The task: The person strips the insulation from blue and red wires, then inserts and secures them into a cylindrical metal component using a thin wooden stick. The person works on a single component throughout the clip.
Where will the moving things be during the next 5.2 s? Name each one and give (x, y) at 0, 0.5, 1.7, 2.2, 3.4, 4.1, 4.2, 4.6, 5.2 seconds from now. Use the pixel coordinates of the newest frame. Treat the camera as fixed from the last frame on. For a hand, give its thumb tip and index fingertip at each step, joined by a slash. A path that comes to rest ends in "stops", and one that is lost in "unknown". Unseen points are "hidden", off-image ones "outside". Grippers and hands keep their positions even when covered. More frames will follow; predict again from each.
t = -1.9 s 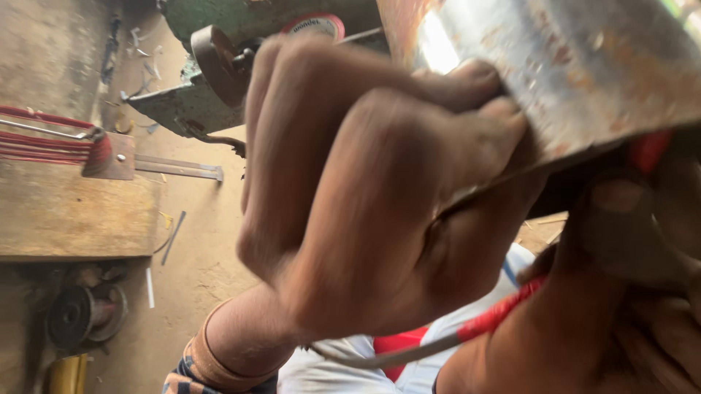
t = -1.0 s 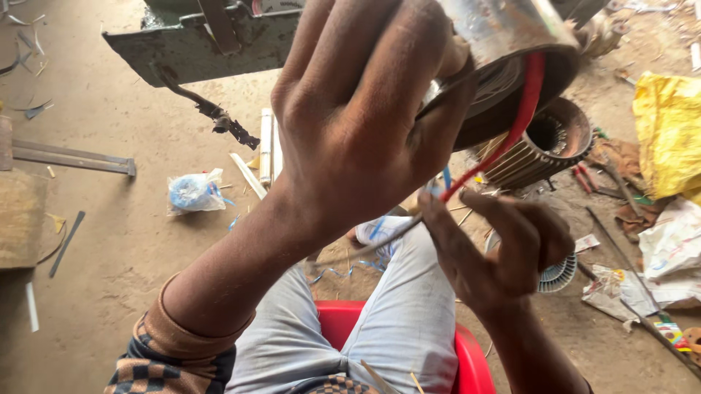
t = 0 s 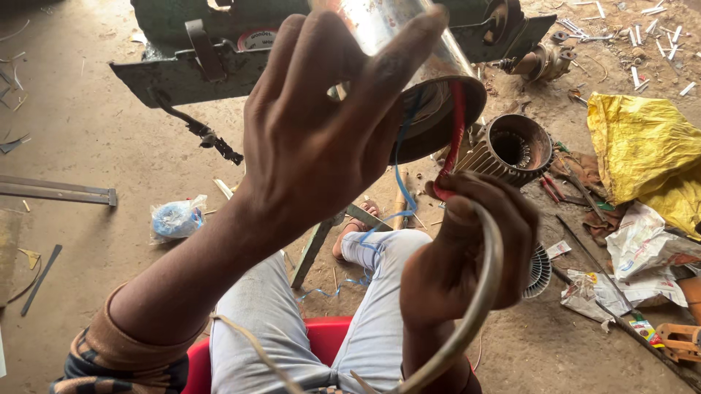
grey cable with red sleeve: (492, 246) (352, 195) (351, 179) (380, 202) (306, 164) (302, 146) (308, 146) (349, 143) (323, 118)
blue plastic tie strip: (403, 188) (403, 188) (403, 188) (403, 188) (404, 201) (383, 230) (379, 235) (399, 218) (388, 210)
left hand: (399, 94)/(408, 49) (388, 102)/(403, 39) (421, 170)/(427, 109) (414, 134)/(433, 72) (373, 122)/(392, 64) (349, 106)/(365, 48) (349, 105)/(369, 45) (380, 92)/(401, 39) (366, 84)/(403, 22)
right hand: (455, 197)/(456, 180) (381, 146)/(393, 137) (419, 130)/(424, 112) (411, 125)/(431, 102) (383, 179)/(394, 175) (360, 139)/(355, 92) (366, 142)/(354, 102) (379, 135)/(365, 103) (366, 135)/(342, 95)

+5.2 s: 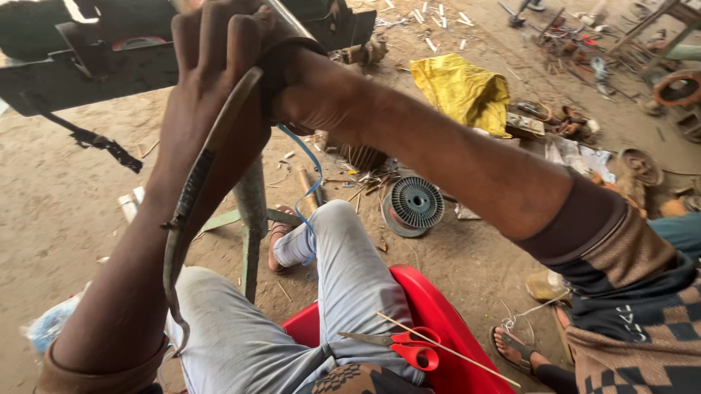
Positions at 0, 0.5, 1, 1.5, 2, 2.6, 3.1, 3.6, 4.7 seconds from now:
grey cable with red sleeve: (227, 117) (242, 126) (300, 101) (281, 116) (220, 150) (205, 167) (205, 146) (219, 147) (235, 141)
blue plastic tie strip: (315, 164) (309, 159) (320, 144) (309, 152) (300, 174) (293, 202) (283, 150) (294, 200) (300, 193)
left hand: (251, 79)/(266, 17) (288, 45)/outside (328, 57)/outside (313, 67)/(300, 3) (261, 86)/(265, 42) (248, 111)/(237, 34) (247, 87)/(238, 55) (263, 94)/(256, 44) (267, 81)/(271, 39)
right hand: (268, 122)/(233, 95) (289, 112)/(272, 69) (305, 95)/(295, 57) (288, 106)/(277, 71) (277, 118)/(268, 85) (265, 112)/(262, 97) (292, 124)/(296, 118) (271, 109)/(304, 108) (284, 138)/(296, 96)

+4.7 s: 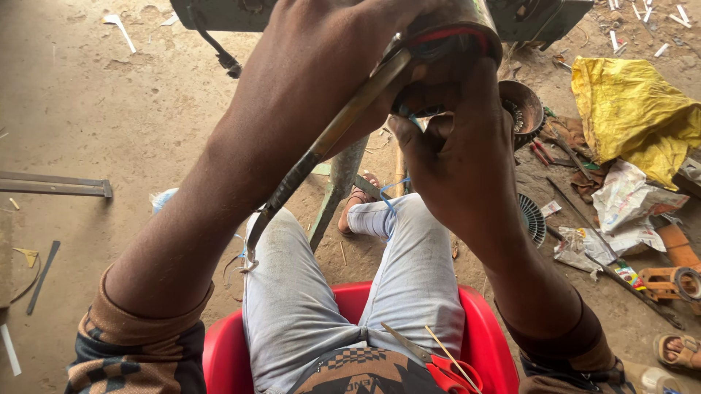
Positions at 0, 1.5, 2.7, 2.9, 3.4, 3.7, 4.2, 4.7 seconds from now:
grey cable with red sleeve: (353, 109) (273, 103) (350, 119) (334, 118) (324, 124) (316, 120) (312, 125) (331, 126)
blue plastic tie strip: (396, 184) (404, 153) (399, 195) (398, 212) (358, 130) (362, 129) (369, 115) (380, 112)
left hand: (410, 52)/(434, 4) (355, 84)/(373, 14) (388, 55)/(413, 10) (410, 50)/(417, 9) (389, 70)/(399, 8) (378, 76)/(395, 13) (368, 72)/(384, 24) (385, 72)/(406, 14)
right hand: (402, 119)/(434, 77) (482, 159)/(482, 156) (374, 107)/(364, 75) (371, 121)/(381, 70) (373, 141)/(385, 84) (373, 147)/(380, 77) (390, 105)/(411, 72) (399, 109)/(415, 81)

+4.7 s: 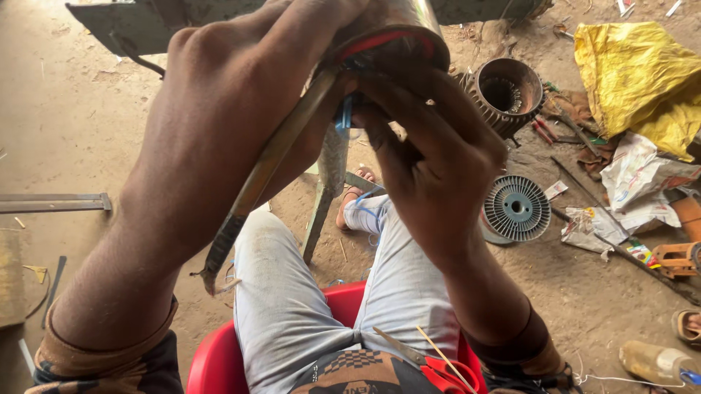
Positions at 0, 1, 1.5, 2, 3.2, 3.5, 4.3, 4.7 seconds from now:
grey cable with red sleeve: (279, 142) (315, 133) (323, 135) (338, 132) (367, 124) (371, 127) (361, 144) (335, 149)
blue plastic tie strip: (346, 115) (367, 125) (384, 105) (398, 115) (407, 107) (427, 112) (400, 137) (379, 193)
left hand: (335, 78)/(343, 15) (359, 63)/(355, 3) (359, 65)/(367, 1) (369, 53)/outside (401, 62)/outside (395, 61)/outside (377, 43)/outside (364, 37)/outside
right hand: (364, 112)/(373, 83) (362, 130)/(367, 112) (393, 101)/(402, 86) (384, 114)/(399, 98) (418, 118)/(413, 105) (415, 165)/(416, 173) (401, 166)/(414, 139) (369, 112)/(378, 58)

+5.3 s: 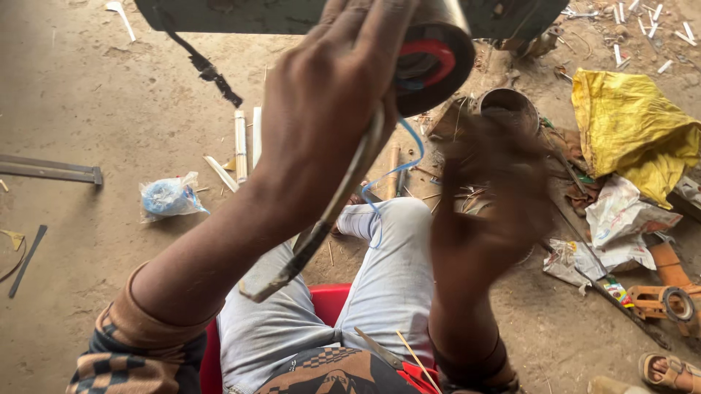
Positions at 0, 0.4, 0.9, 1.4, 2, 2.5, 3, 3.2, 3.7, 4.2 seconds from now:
grey cable with red sleeve: (359, 166) (354, 155) (366, 179) (383, 164) (365, 144) (318, 142) (353, 148) (352, 148) (358, 149) (367, 155)
blue plastic tie strip: (417, 148) (417, 148) (417, 148) (417, 148) (417, 148) (417, 148) (429, 138) (407, 160) (425, 135) (441, 123)
left hand: (380, 54)/outside (374, 59)/(395, 12) (387, 63)/(401, 6) (393, 39)/outside (390, 23)/(382, 46) (359, 31)/(363, 34) (381, 44)/(410, 19) (371, 54)/(401, 21) (389, 43)/(412, 22) (401, 47)/(425, 28)
right hand: (446, 122)/(459, 93) (416, 62)/(459, 48) (427, 73)/(451, 53) (403, 82)/(439, 43) (410, 72)/(445, 45) (415, 150)/(454, 138) (392, 121)/(418, 96) (378, 155)/(398, 135) (438, 94)/(498, 78) (402, 179)/(422, 171)

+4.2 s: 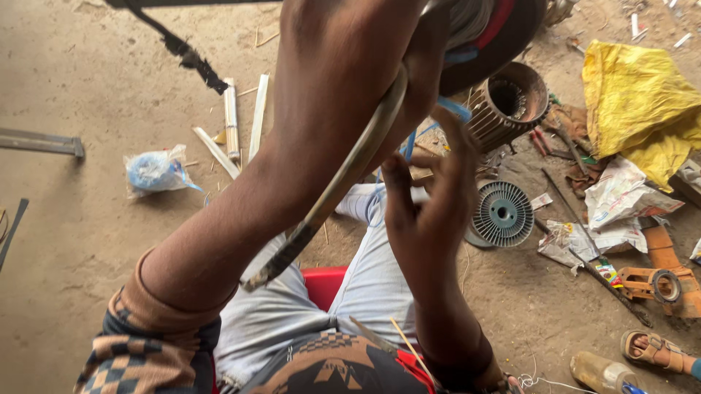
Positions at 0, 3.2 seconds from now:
grey cable with red sleeve: (367, 146) (405, 147)
blue plastic tie strip: (451, 109) (475, 130)
red-handled scissors: (399, 355) (436, 383)
left hand: (410, 18)/outside (442, 53)/(439, 51)
right hand: (404, 170)/(426, 160) outside/(459, 386)

